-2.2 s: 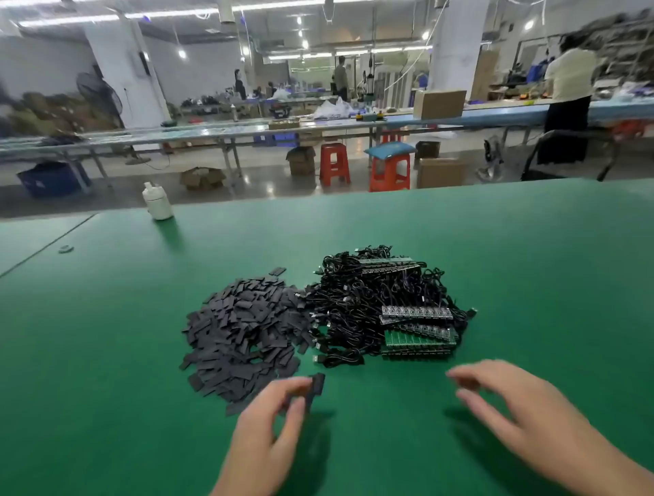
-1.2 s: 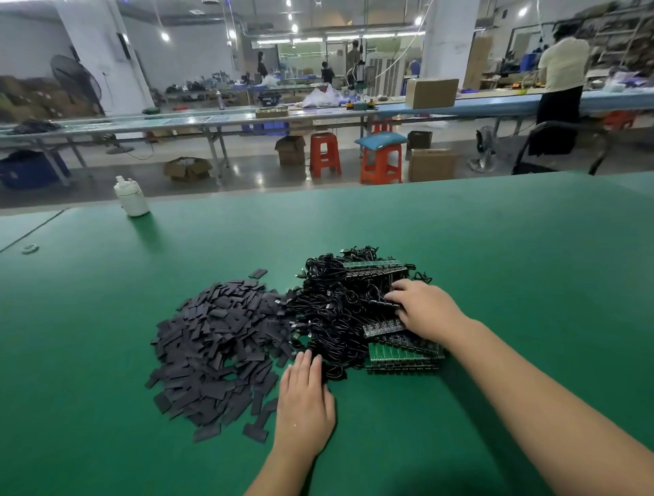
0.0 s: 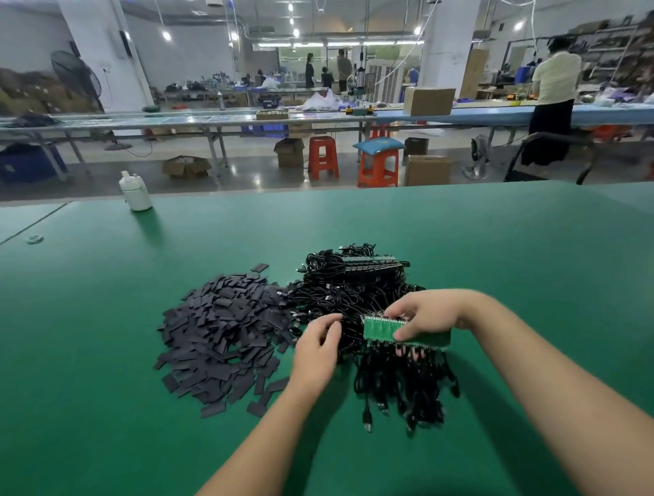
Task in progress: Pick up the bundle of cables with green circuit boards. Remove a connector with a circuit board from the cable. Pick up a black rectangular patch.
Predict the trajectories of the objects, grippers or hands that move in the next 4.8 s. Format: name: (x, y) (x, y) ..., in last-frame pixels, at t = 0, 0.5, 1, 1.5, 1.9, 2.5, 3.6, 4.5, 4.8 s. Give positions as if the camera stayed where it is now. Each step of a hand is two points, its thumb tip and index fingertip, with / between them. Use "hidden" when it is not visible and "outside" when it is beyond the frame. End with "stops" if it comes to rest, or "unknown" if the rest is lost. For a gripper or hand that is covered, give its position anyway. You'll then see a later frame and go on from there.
bundle of black cables with green circuit board strip: (404, 360) (401, 380) (401, 382) (421, 368) (420, 361) stops
black USB cable with small circuit board: hidden hidden hidden (346, 370) (358, 347) (360, 434) (363, 441) (379, 406) (380, 416)
black rectangular patch: hidden (298, 385) (298, 385) hidden hidden hidden (294, 384) (312, 388) (308, 386)
left hand: (339, 327)/(347, 319) (371, 345)/(366, 355) (372, 341)/(368, 354) (348, 328)/(334, 346) (341, 334)/(355, 329) (297, 362)/(295, 358) (282, 381)/(288, 364) (307, 392)/(312, 378) (309, 394)/(312, 376)
right hand: (395, 338)/(379, 329) (369, 336)/(381, 347) (370, 330)/(383, 344) (407, 318)/(423, 320) (347, 302)/(334, 340) (323, 375)/(316, 383) (325, 381)/(320, 394) (342, 370)/(346, 381) (328, 377)/(323, 397)

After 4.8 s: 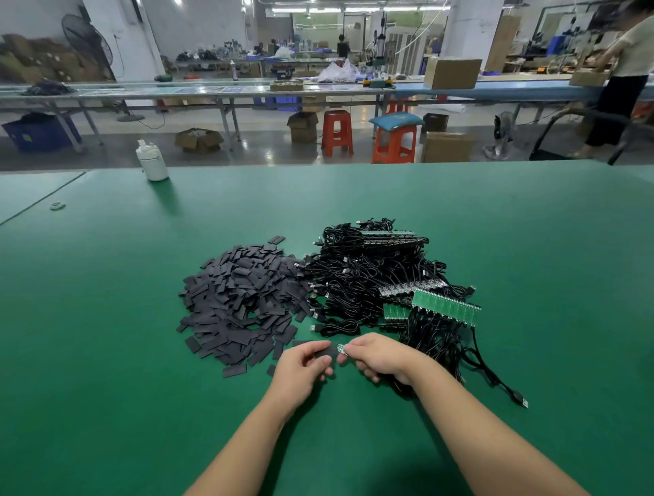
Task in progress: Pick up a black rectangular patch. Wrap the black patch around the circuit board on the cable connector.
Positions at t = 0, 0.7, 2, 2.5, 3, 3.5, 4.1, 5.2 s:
black rectangular patch: (327, 353) (324, 365) (330, 368) (324, 365) (327, 369) (328, 366) (327, 366) (334, 367)
left hand: (327, 361)/(330, 344) (317, 368)/(326, 358) (333, 373)/(336, 357) (325, 370)/(329, 358) (326, 374)/(332, 359) (329, 371)/(333, 354) (330, 371)/(333, 359) (336, 370)/(342, 360)
right hand: (345, 346)/(341, 364) (348, 363)/(344, 369) (346, 361)/(344, 370) (348, 358)/(345, 365) (347, 362)/(344, 369) (347, 358)/(343, 366) (342, 362)/(338, 369) (342, 365)/(338, 372)

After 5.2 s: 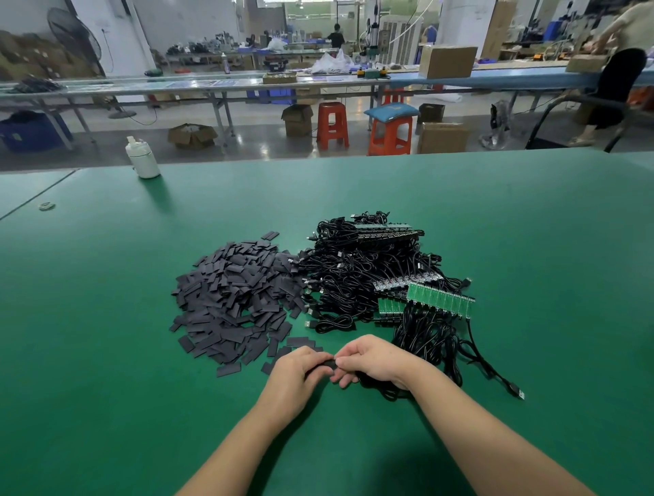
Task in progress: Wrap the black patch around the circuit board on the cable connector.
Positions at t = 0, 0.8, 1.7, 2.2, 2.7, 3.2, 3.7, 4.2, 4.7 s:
left hand: (331, 366)/(337, 356) (331, 370)/(337, 359) (323, 360)/(327, 350) (317, 354)/(329, 351) (317, 357)/(329, 354) (319, 358)/(328, 353) (334, 366)/(337, 352) stops

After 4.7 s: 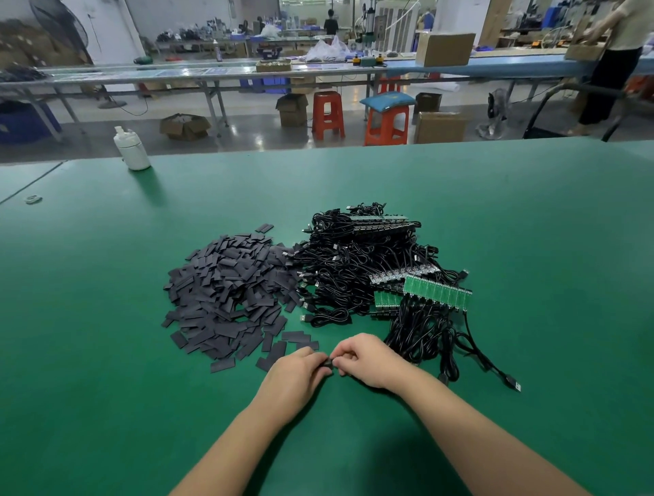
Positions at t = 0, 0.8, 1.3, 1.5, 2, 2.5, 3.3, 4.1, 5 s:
black USB cable with small circuit board: (373, 378) (373, 380) (376, 380) (376, 380) (380, 385) (377, 377) (374, 382) (365, 384) (298, 404)
black rectangular patch: (328, 362) (330, 361) (326, 355) (327, 358) (331, 364) (331, 355) (331, 353) (321, 345) (277, 350)
left hand: (331, 365)/(332, 358) (330, 364)/(328, 359) (332, 360)/(333, 343) (332, 362)/(336, 351) (339, 368)/(340, 366) (327, 356)/(334, 348) (327, 355)/(336, 345) (314, 345)/(320, 331) (274, 338)/(280, 332)
right hand: (336, 360)/(329, 366) (333, 354)/(329, 360) (342, 355)/(340, 370) (340, 356)/(341, 373) (342, 358)/(344, 377) (334, 356)/(332, 356) (338, 351)/(333, 368) (329, 352)/(322, 353) (322, 348)/(318, 348)

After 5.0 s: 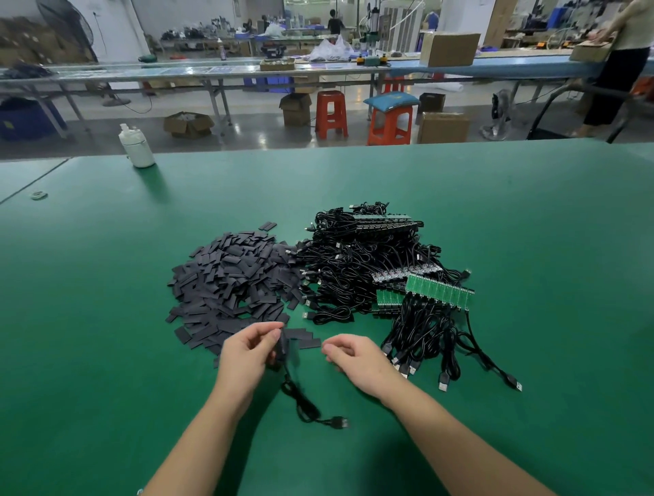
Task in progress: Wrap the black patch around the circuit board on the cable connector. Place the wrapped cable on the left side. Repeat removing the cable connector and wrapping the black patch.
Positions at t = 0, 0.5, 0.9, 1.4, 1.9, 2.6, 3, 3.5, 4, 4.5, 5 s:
bundle of black cables with green circuit board strip: (433, 319) (433, 319) (433, 319) (423, 318) (426, 323) (419, 329) (414, 331) (428, 328) (434, 322) stops
black USB cable with small circuit board: (300, 399) (134, 323) (104, 370) stops
black USB cable with small circuit board: hidden hidden hidden hidden hidden hidden hidden (341, 302) (347, 313) (373, 369) (357, 391)
black rectangular patch: (280, 346) (139, 317) (139, 329) stops
left hand: (277, 335)/(283, 329) (133, 325)/(145, 314) (245, 302)/(256, 292) (376, 305)/(375, 295) (403, 294)/(395, 294) (394, 294)/(393, 297) (390, 294)/(389, 295) (345, 273)/(346, 279) (356, 286)/(354, 281) (323, 334)/(327, 315) (276, 365)/(267, 358)
right hand: (325, 345)/(320, 345) (334, 354)/(332, 335) (334, 359)/(332, 346) (421, 292)/(431, 269) (411, 289)/(410, 281) (393, 284)/(396, 296) (389, 283)/(397, 297) (411, 279)/(414, 288) (352, 275)/(333, 289) (334, 329)/(333, 336) (321, 359)/(317, 352)

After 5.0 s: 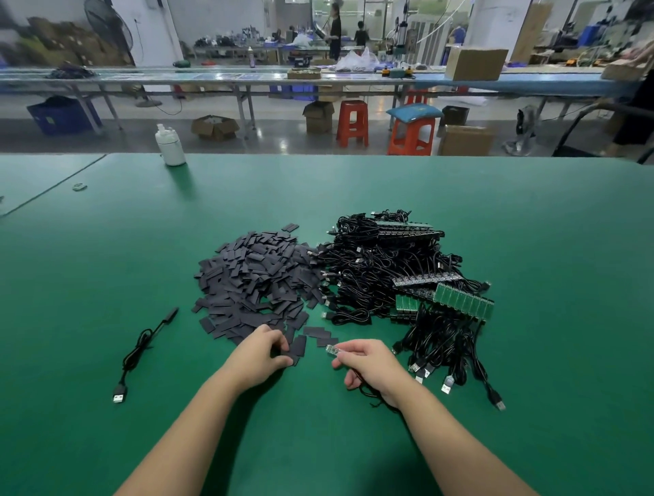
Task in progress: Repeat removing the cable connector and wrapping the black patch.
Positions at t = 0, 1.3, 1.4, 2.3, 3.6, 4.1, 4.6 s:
black USB cable with small circuit board: (373, 392) (375, 397) (375, 398) (378, 400) (379, 402) (380, 401) (388, 405)
black rectangular patch: (289, 357) (316, 358) (317, 359) (318, 359) (320, 366) stops
left hand: (294, 360)/(287, 353) (313, 357)/(320, 355) (317, 360)/(322, 352) (320, 361)/(324, 355) (325, 371)/(329, 359) (328, 372)/(333, 361) (332, 369)/(337, 361)
right hand: (339, 358)/(335, 351) (342, 364)/(334, 360) (342, 364)/(334, 360) (343, 366)/(335, 363) (341, 367)/(334, 364) (342, 366)/(335, 365) (339, 366)/(335, 369)

